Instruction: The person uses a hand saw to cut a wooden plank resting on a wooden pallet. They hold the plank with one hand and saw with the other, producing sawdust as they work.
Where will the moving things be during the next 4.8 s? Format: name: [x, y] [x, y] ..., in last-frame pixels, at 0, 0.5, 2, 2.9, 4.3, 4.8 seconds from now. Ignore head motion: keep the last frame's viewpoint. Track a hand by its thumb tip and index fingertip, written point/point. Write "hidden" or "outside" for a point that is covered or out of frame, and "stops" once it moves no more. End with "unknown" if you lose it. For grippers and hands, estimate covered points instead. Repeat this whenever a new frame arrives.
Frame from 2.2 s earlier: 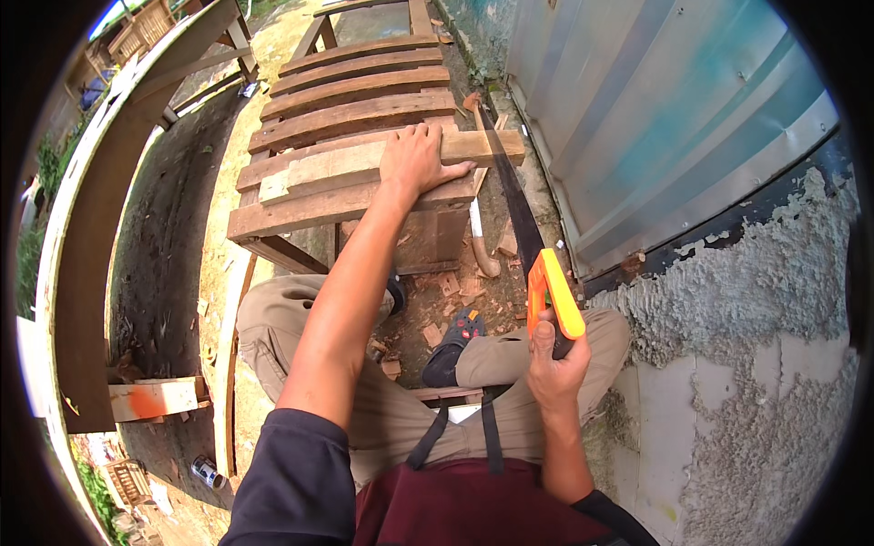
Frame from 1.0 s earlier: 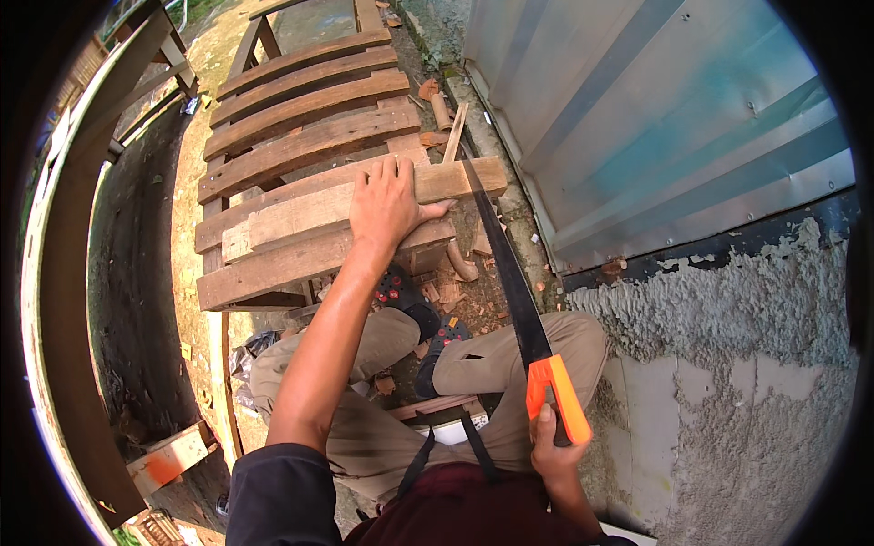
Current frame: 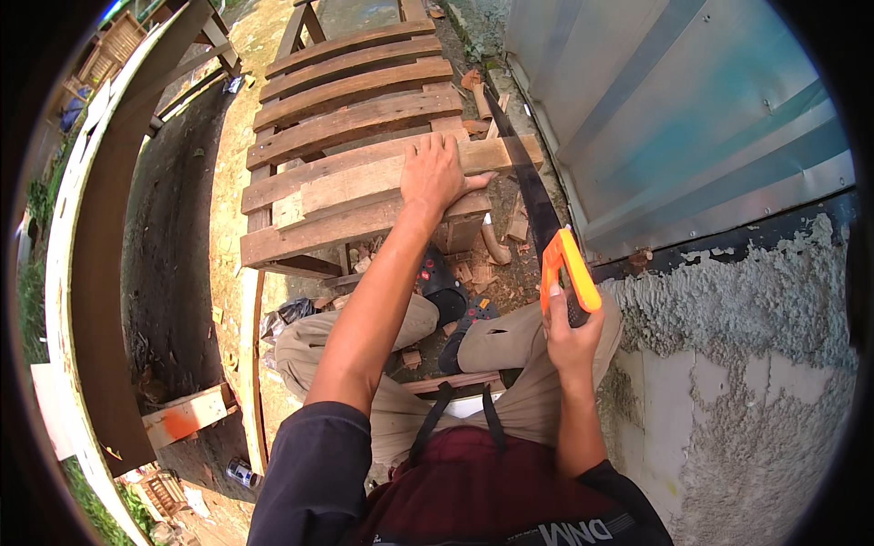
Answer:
hand saw with orange handle: [546, 228] [521, 236] [513, 263] [521, 323] [516, 266] [509, 219]
left hand: [493, 183]/[447, 151] [469, 176]/[426, 142] [460, 149]/[435, 147] [460, 155]/[436, 152] [456, 140]/[437, 140] [456, 138]/[437, 139]
right hand: [552, 289]/[547, 304] [518, 291]/[513, 296] [509, 309]/[511, 317] [516, 368]/[518, 372] [511, 325]/[513, 330] [509, 283]/[512, 294]

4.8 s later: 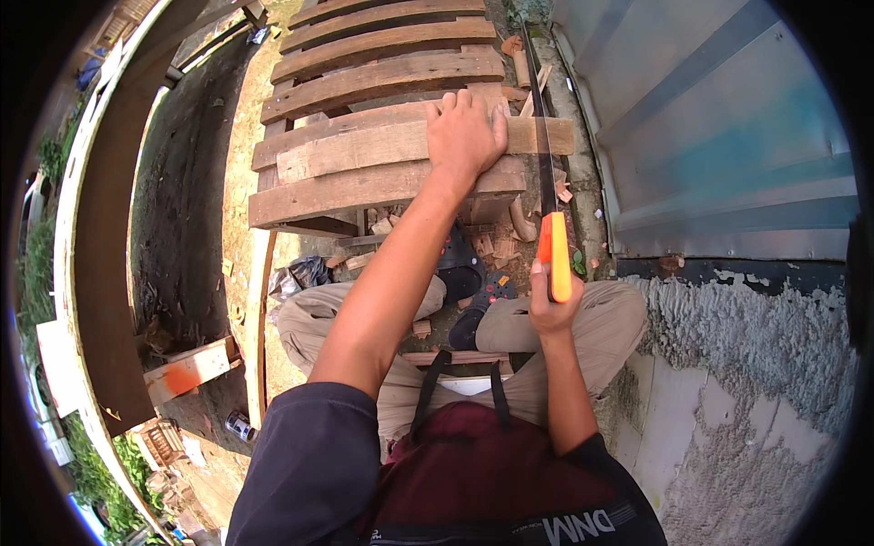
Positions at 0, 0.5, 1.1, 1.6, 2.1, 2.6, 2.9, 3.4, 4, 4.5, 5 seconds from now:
hand saw with orange handle: [549, 202] [548, 192] [542, 248] [538, 258] [539, 233] [539, 218] [544, 244] [548, 269] [551, 189] [549, 221] [554, 227]
right hand: [539, 270]/[540, 282] [534, 255]/[536, 270] [528, 307]/[529, 315] [524, 317]/[526, 324] [527, 290]/[529, 296] [528, 280]/[528, 286] [532, 304]/[530, 307] [536, 320]/[536, 331] [534, 257]/[535, 268] [535, 292]/[535, 301] [535, 292]/[534, 298]

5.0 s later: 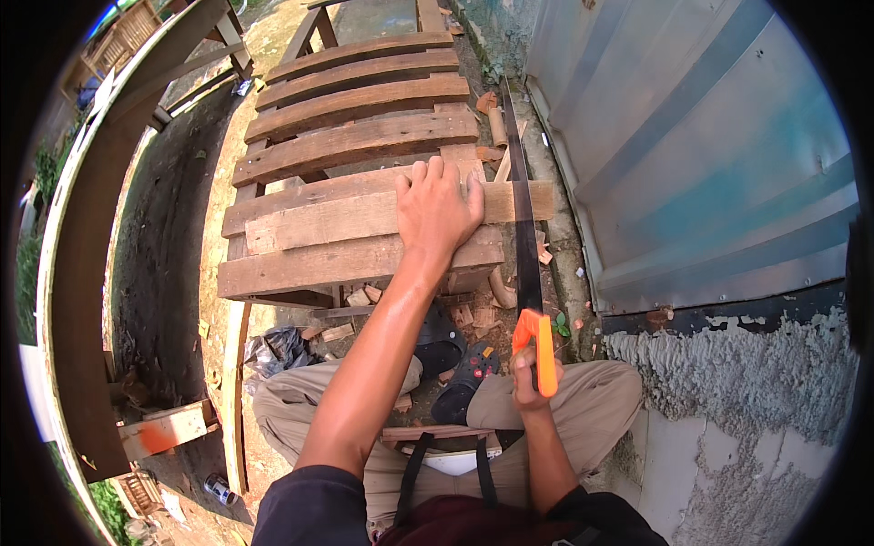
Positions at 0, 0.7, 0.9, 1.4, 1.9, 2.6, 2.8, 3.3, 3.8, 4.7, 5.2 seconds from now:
hand saw with orange handle: [530, 296] [517, 279] [516, 378] [512, 370] [521, 350] [527, 346] [527, 293] [537, 289] [547, 298] stops
left hand: [469, 177]/[450, 181] [463, 176]/[444, 181] [459, 176]/[439, 183] [457, 175]/[438, 180] [462, 176]/[441, 180] [472, 174]/[445, 173] [491, 186]/[452, 171] [487, 209]/[437, 166] [486, 205]/[435, 168] [466, 174]/[420, 139] [464, 217]/[419, 171]
right hand: [514, 366]/[514, 372] [502, 344]/[505, 349] [509, 430]/[510, 430] [507, 419]/[508, 417] [514, 405]/[516, 412] [518, 401]/[520, 406] [515, 356]/[515, 371] [546, 344]/[544, 333] [562, 362]/[560, 336] [558, 383]/[551, 339] [534, 366]/[533, 355]

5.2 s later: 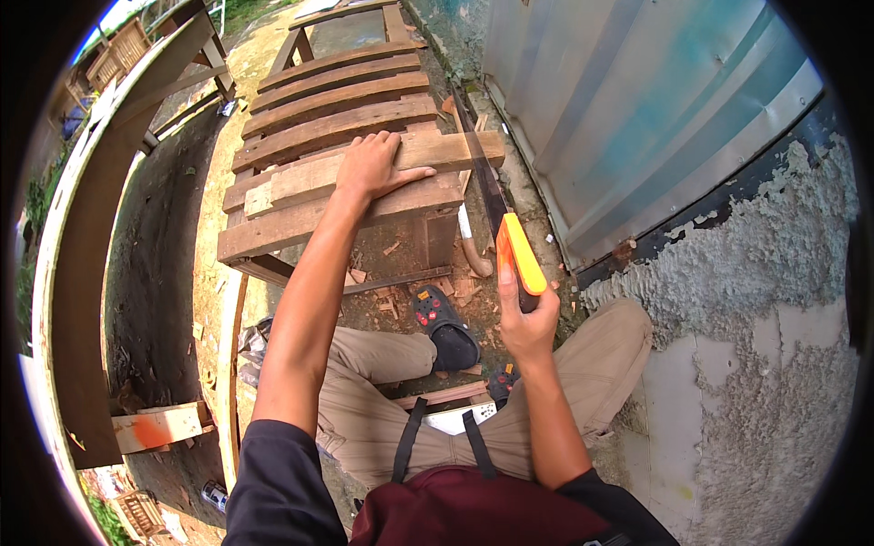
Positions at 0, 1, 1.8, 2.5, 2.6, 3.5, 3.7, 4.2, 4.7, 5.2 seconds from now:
hand saw with orange handle: [498, 212] [491, 242] [506, 319] [486, 205] [485, 189] [502, 209] [504, 202] [523, 208] [505, 157] [490, 128]
left hand: [432, 175]/[393, 145] [416, 124]/[387, 134] [400, 141]/[392, 151] [444, 175]/[415, 139] [441, 171]/[413, 139] [442, 158]/[421, 140] [444, 152]/[422, 153] [448, 157]/[413, 153] [450, 158]/[413, 150] [452, 154]/[412, 145]
right hand: [501, 271]/[501, 271] [482, 295]/[486, 306] [507, 367]/[505, 365] [479, 252]/[480, 264] [486, 241]/[485, 255] [497, 275]/[498, 258] [505, 268]/[506, 250] [537, 250]/[536, 240] [529, 141]/[534, 163] [500, 130]/[507, 152]

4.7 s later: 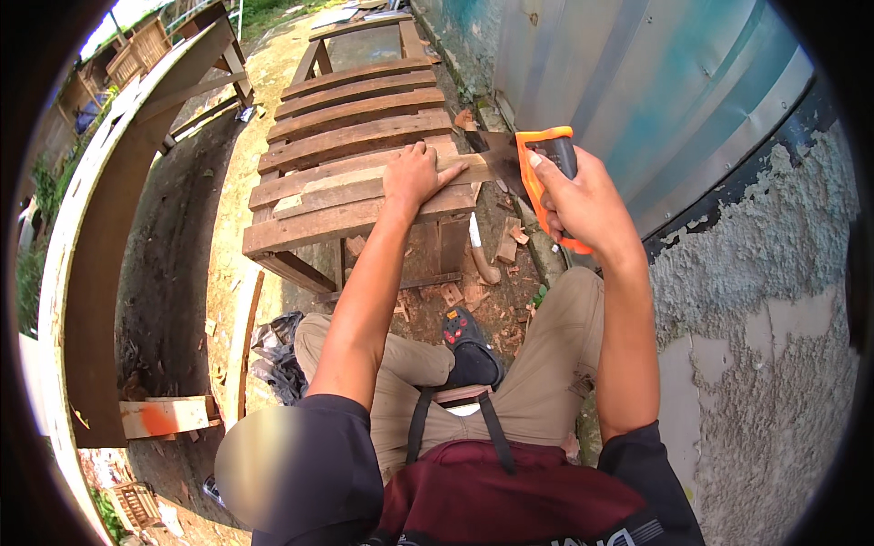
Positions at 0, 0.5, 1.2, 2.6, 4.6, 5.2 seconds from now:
hand saw with orange handle: [513, 167] [501, 142] [505, 177] [525, 231] [522, 239] [503, 172]
left hand: [464, 168]/[429, 161] [466, 165]/[429, 156] [466, 184]/[427, 154] [466, 186]/[427, 158] stops
right hand: [534, 153]/[539, 173] [509, 144]/[516, 163] [512, 209]/[513, 219] [535, 282]/[533, 289] [523, 305]/[524, 314] [509, 226]/[511, 240]

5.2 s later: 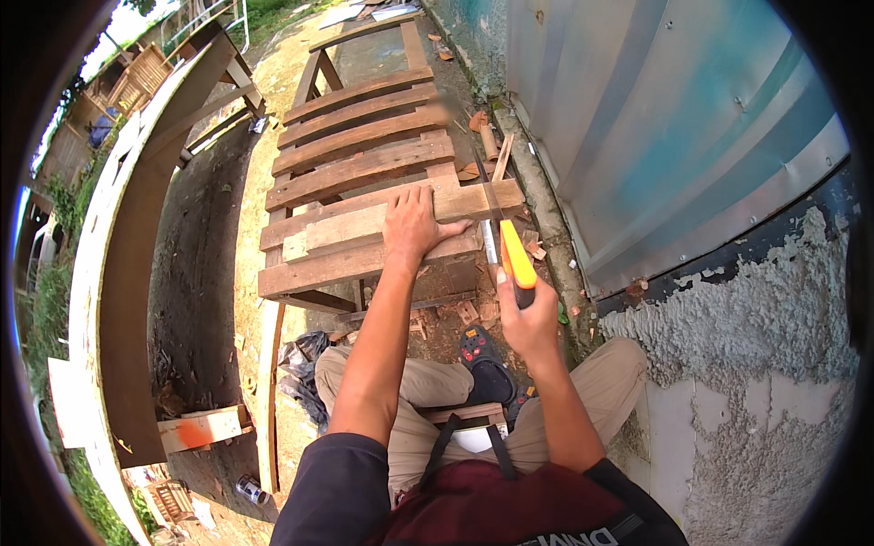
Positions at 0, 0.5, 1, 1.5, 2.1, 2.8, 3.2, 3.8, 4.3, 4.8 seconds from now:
hand saw with orange handle: [500, 222] [522, 281] [524, 304] [517, 303] [515, 311] [510, 317] [500, 300] [506, 319] [500, 250] [504, 256]
left hand: [468, 225]/[428, 192] [474, 221]/[433, 190] [474, 221]/[431, 190] [470, 220]/[426, 187] [471, 223]/[429, 189] [446, 189]/[426, 191] [442, 186]/[426, 185] [437, 180]/[428, 179] [428, 181]/[422, 186] [427, 182]/[422, 187]
right hand: [504, 284]/[508, 294] [530, 348]/[531, 364] [520, 357]/[516, 368] [514, 360]/[511, 375] [506, 368]/[508, 386] [500, 366]/[505, 373] [491, 344]/[494, 353] [502, 365]/[503, 350] [501, 296]/[505, 306] [505, 311]/[508, 318]

